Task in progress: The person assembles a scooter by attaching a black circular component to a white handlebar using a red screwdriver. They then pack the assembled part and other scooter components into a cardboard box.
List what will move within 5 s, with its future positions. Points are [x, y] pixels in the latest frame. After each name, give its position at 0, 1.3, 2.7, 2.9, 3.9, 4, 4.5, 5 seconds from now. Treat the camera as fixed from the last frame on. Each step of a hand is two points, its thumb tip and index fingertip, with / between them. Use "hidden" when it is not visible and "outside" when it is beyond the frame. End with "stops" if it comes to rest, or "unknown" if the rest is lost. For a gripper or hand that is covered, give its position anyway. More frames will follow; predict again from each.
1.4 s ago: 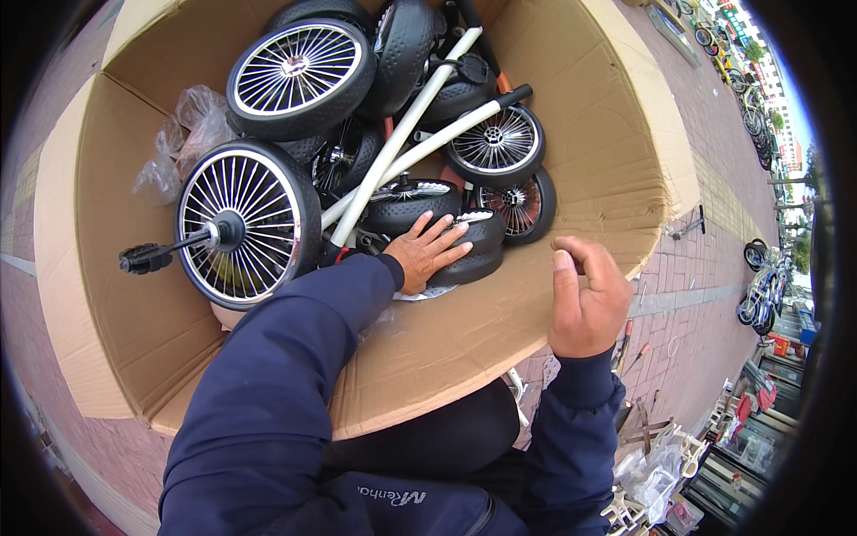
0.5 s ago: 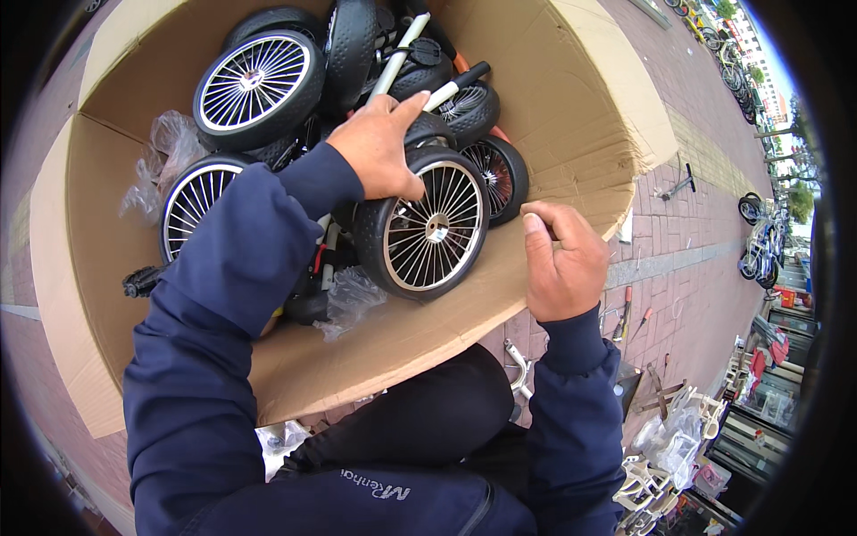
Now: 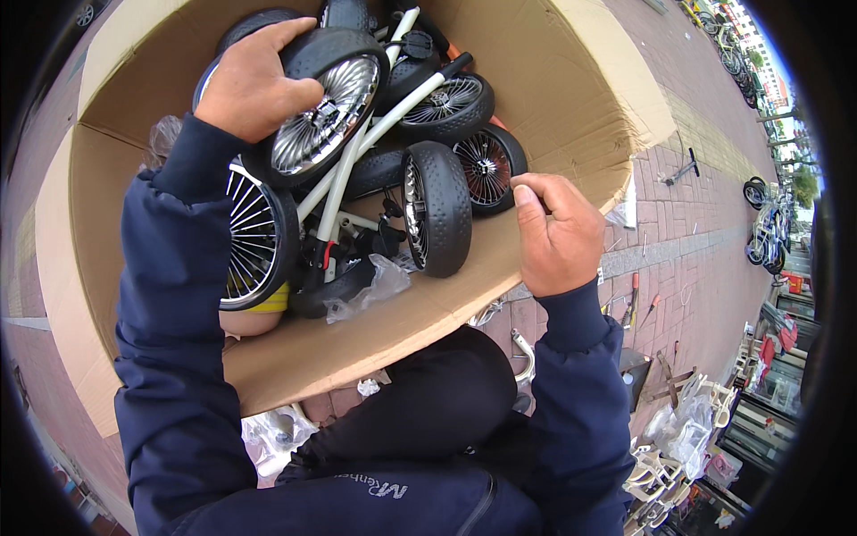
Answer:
large cardboard box: [348, 188] [448, 115] [462, 135] [421, 122] [295, 190] [298, 187] [296, 189] [311, 184]
plastic bag of blue-gray parts: hidden [561, 236] [501, 265] [519, 267] [519, 267] [519, 267] [519, 267] hidden
plastic-wrapped white frame: hidden hidden hidden [249, 365] [249, 365] [249, 365] [269, 368] [253, 406]
left hand: [306, 87]/[305, 27] [366, 283]/[365, 244] [413, 275]/[413, 244] [436, 311]/[429, 282] [267, 418]/[260, 419] [328, 417]/[335, 405] [290, 373]/[289, 361] [260, 420]/[264, 407]
right hand: [522, 188]/[521, 181] [548, 252]/[566, 247] [490, 296]/[508, 284] [558, 264]/[569, 258] [527, 157]/[531, 153] [535, 161]/[536, 156] [531, 203]/[531, 198] [543, 189]/[539, 187]

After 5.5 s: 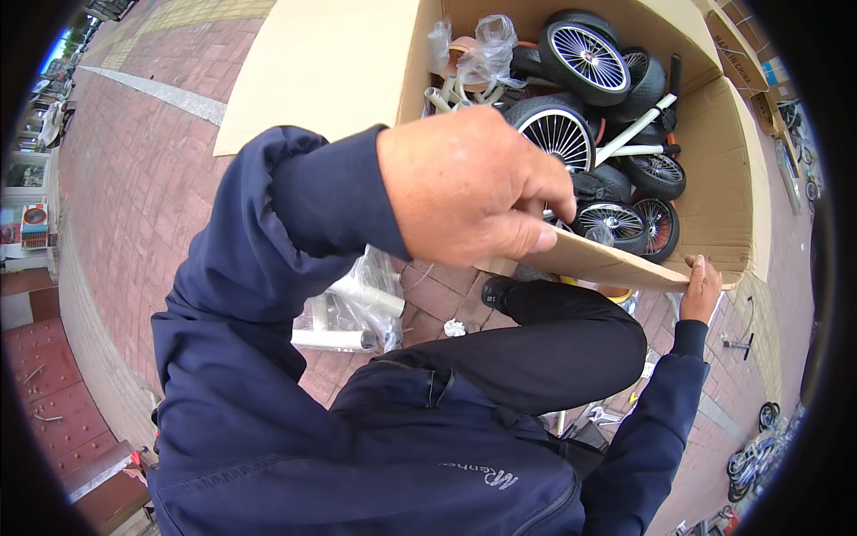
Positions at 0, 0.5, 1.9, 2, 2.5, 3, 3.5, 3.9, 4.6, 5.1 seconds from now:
large cardboard box: [569, 154] [577, 125] [581, 133] [578, 132] [574, 141] [575, 137] [598, 140] [618, 143] [590, 141] [584, 138]
large spoked wheel with pedals: [552, 141] [531, 167] [670, 194] stops
small black spoked wheel: hidden [523, 230] [523, 230] [523, 230] [523, 230] [523, 230] [523, 230] [523, 230] [526, 231] [598, 133]
pink plastic basket: [463, 56] [463, 56] hidden hidden [457, 48] [472, 31] [486, 50] stops
small clear plastic bag: hidden hidden hidden hidden hidden hidden hidden [576, 196] [620, 140] hidden
white push rod with black grip: [632, 130] [632, 130] [632, 130] [632, 130] [632, 130] [632, 130] [604, 152] stops
left hand: [534, 241]/[561, 215] [543, 122]/[520, 92] [472, 53]/[460, 34] [477, 67]/[471, 43] [468, 75]/[468, 57] [484, 61]/[477, 52] [527, 225]/[526, 225] [561, 178]/[557, 173] [512, 247]/[522, 228] [627, 126]/[619, 123]
right hand: [698, 260]/[687, 265] [679, 292]/[666, 297] [683, 279]/[671, 286] [685, 280]/[672, 287] [688, 284]/[674, 290] [688, 279]/[674, 285] [682, 282]/[670, 289] [681, 279]/[672, 286] [686, 284]/[674, 288] [689, 280]/[677, 284]

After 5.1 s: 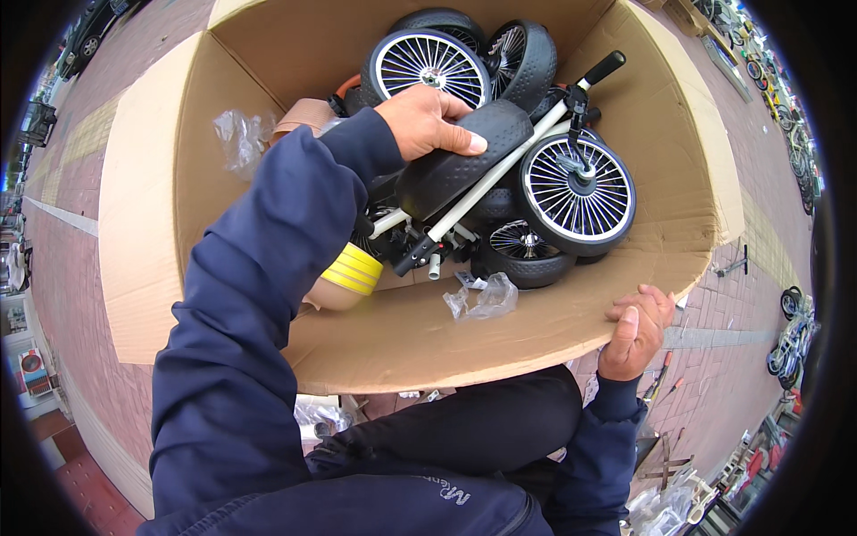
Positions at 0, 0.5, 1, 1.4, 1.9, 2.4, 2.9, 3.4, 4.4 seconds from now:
large cardboard box: [442, 181] [425, 164] [417, 162] [413, 152] [415, 143] [433, 140] [451, 173] [494, 176] [379, 83]
small black spoked wheel: [466, 158] [415, 282] stops
white forked frame with plastic bag: [320, 172] [320, 172] [331, 168] [354, 153] [466, 230] [423, 239] stops
pink plastic basket: [305, 121] [305, 121] [307, 127] [342, 91] [302, 173] stops
crumpled clear plastic bag: hidden hidden hidden hidden hidden [315, 71] [159, 171] [111, 219] hidden
left hand: [483, 152]/[480, 142] [319, 142]/[291, 106] [319, 155]/[300, 154] [376, 147]/[370, 143] [581, 272]/[583, 263] [400, 104]/[372, 88] [206, 164]/[201, 160] [172, 189]/[159, 190] [233, 144]/[222, 150]
right hand: [627, 312]/[614, 313] [630, 310]/[616, 315] [633, 312]/[618, 320] [632, 300]/[616, 311] [639, 298]/[625, 309] [618, 285]/[611, 292] [593, 291]/[606, 292] [569, 355]/[600, 335] [410, 134]/[418, 115]

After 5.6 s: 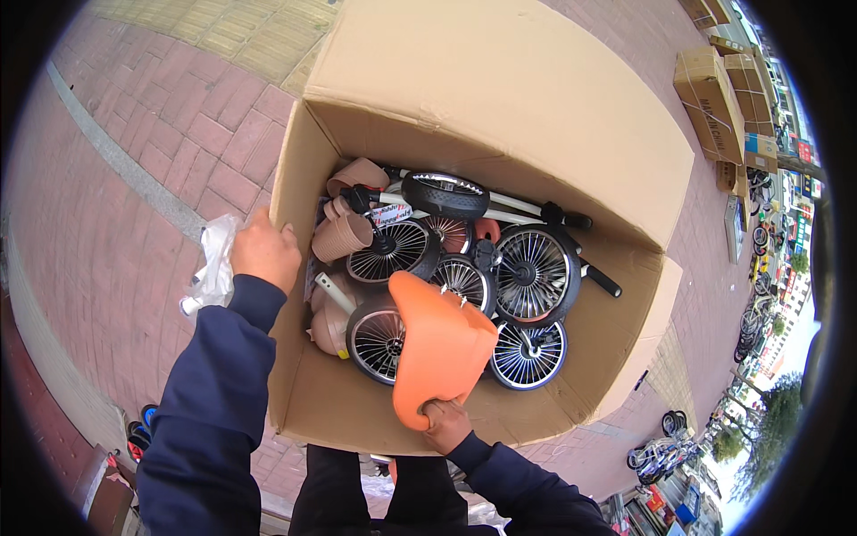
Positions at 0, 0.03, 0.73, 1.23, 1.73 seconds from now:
large cardboard box: [462, 268] [463, 270] [446, 280] [433, 272] [430, 266]
large spoked wheel with pedals: [526, 351] [526, 351] [526, 351] [500, 343] [348, 379]
large spoked wheel with pedals: [533, 275] [533, 275] [444, 247] [425, 228] [425, 228]
crumpled clear plastic bag: hidden hidden [176, 234] [158, 224] [148, 214]
orange plastic seat: [439, 346] [434, 344] [290, 180] stops
left hand: [287, 227]/[271, 218] [285, 227]/[270, 218] [237, 214]/[226, 199] [222, 205]/[208, 186] [214, 195]/[198, 176]
right hand: [414, 422]/[421, 412] [404, 424]/[413, 411] [462, 295]/[514, 272] [522, 334]/[539, 331] [372, 414]/[396, 359]

